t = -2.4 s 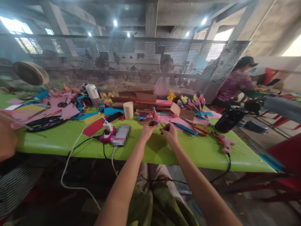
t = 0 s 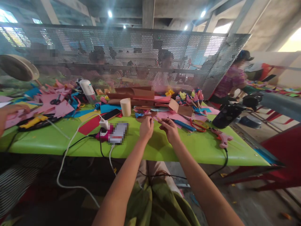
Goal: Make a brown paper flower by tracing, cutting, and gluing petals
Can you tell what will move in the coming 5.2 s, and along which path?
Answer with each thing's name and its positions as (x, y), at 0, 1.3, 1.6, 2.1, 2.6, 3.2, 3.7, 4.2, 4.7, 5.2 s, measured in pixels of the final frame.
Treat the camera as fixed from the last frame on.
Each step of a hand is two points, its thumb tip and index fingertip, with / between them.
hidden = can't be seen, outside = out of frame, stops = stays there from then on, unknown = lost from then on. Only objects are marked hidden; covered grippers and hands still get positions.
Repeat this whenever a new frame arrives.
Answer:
left hand: (151, 120)/(153, 121) (156, 123)/(157, 123) (152, 123)/(154, 123) (154, 120)/(155, 123) (157, 123)/(157, 123) (154, 124)/(156, 124) (155, 122)/(156, 123) (158, 122)/(156, 128) (173, 131)/(173, 117) (155, 117)/(151, 111)
right hand: (162, 123)/(163, 121) (159, 124)/(157, 124) (157, 125)/(156, 124) (161, 123)/(159, 123) (160, 124)/(158, 124) (159, 125)/(157, 124) (163, 121)/(161, 122) (165, 120)/(164, 121) (165, 122)/(165, 122) (173, 124)/(167, 118)

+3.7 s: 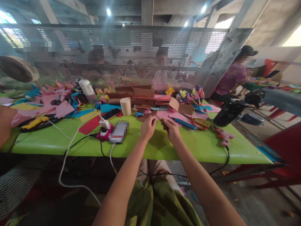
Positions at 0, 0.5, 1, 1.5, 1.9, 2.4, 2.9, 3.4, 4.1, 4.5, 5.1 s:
pink and blue swirled paper cone: hidden hidden (151, 119) (151, 116) (150, 118) (158, 109) (157, 107) (158, 111) (157, 112) (159, 115) (164, 116)
left hand: (155, 121)/(156, 122) (158, 121)/(156, 127) (174, 129)/(173, 115) (155, 116)/(151, 110) (150, 123)/(148, 123) (165, 117)/(162, 114) (165, 113)/(162, 114) (166, 117)/(163, 118) (164, 117)/(162, 118) (164, 119)/(162, 117) (162, 124)/(163, 120)
right hand: (163, 120)/(161, 121) (165, 119)/(164, 120) (165, 121)/(165, 121) (173, 123)/(167, 117) (173, 127)/(168, 125) (164, 123)/(164, 121) (162, 116)/(163, 117) (163, 120)/(162, 121) (162, 121)/(162, 124) (162, 122)/(163, 122) (164, 120)/(164, 118)

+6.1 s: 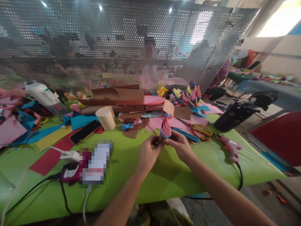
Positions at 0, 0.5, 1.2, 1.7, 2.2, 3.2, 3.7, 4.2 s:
pink and blue swirled paper cone: (165, 131) (162, 130) (163, 129) (164, 129) (201, 93) (190, 89) hidden hidden
left hand: (166, 141)/(163, 141) (162, 140)/(157, 141) (163, 140)/(159, 141) (161, 142)/(162, 137) (164, 146)/(165, 138) (166, 151)/(169, 142) (167, 152)/(171, 143) (168, 152)/(171, 143)
right hand: (164, 140)/(162, 136) (170, 135)/(169, 134) (160, 142)/(161, 133) (160, 140)/(162, 133) (197, 98)/(199, 98) (181, 97)/(179, 96) (160, 110)/(157, 109) (158, 102)/(159, 101)

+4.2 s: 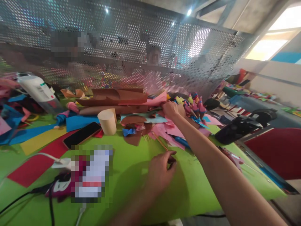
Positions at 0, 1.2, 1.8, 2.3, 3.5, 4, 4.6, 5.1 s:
large tan paper sheet: (158, 109) (142, 105) (151, 140) (148, 136) outside hidden hidden hidden
left hand: (175, 164)/(177, 154) (162, 143)/(155, 129) (154, 143)/(149, 140) (153, 141)/(151, 141) outside outside (128, 136)/(126, 135) (133, 136)/(133, 131)
right hand: (162, 108)/(162, 108) (166, 117)/(164, 121) (159, 119)/(160, 115) (165, 113)/(165, 114) unknown

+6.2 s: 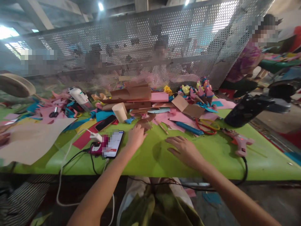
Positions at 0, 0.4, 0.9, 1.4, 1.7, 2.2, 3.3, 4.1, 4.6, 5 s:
small brown paper piece: (145, 125) (144, 127) (142, 120) (155, 125) (165, 134) (156, 130) (153, 130) (155, 127) stops
left hand: (146, 134)/(144, 131) (140, 133)/(141, 132) (140, 124)/(139, 121) (150, 124)/(150, 124) (147, 124)/(153, 127) (155, 129)/(153, 129) (151, 126)/(152, 126) (153, 128)/(154, 127) (157, 131)/(159, 127) (154, 126)/(156, 126)
right hand: (168, 148)/(164, 142) (168, 132)/(166, 128) (164, 129)/(161, 122) (161, 126)/(162, 126) (168, 128)/(166, 128) (162, 125)/(160, 124) (159, 128)/(157, 126) (160, 128)/(161, 130) (160, 126)/(163, 129) (159, 127)/(162, 126)

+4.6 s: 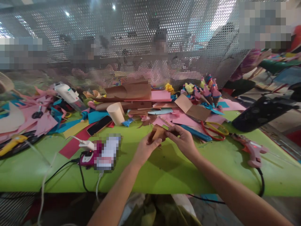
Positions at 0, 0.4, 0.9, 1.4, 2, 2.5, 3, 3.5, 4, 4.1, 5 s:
small brown paper piece: (158, 134) (156, 132) (156, 132) (155, 132) (156, 132) (152, 129) (151, 129) (151, 130) (161, 135) (162, 137) (171, 138)
left hand: (162, 138)/(162, 133) (158, 133)/(159, 132) (157, 132)/(157, 131) (156, 132)/(155, 132) (161, 136)/(159, 138) (156, 133)/(153, 137) (155, 132)/(152, 135) (157, 134)/(154, 133) (159, 137)/(158, 140) (160, 139)/(159, 141) (165, 145)/(164, 145)
right hand: (165, 132)/(168, 135) (163, 133)/(166, 132) (163, 133)/(169, 136) (163, 136)/(166, 138) (160, 138)/(164, 140) (160, 137)/(162, 141) (159, 141)/(162, 143) (158, 143)/(162, 146) (161, 138)/(163, 137) (160, 139)/(162, 137) (169, 126)/(168, 132)

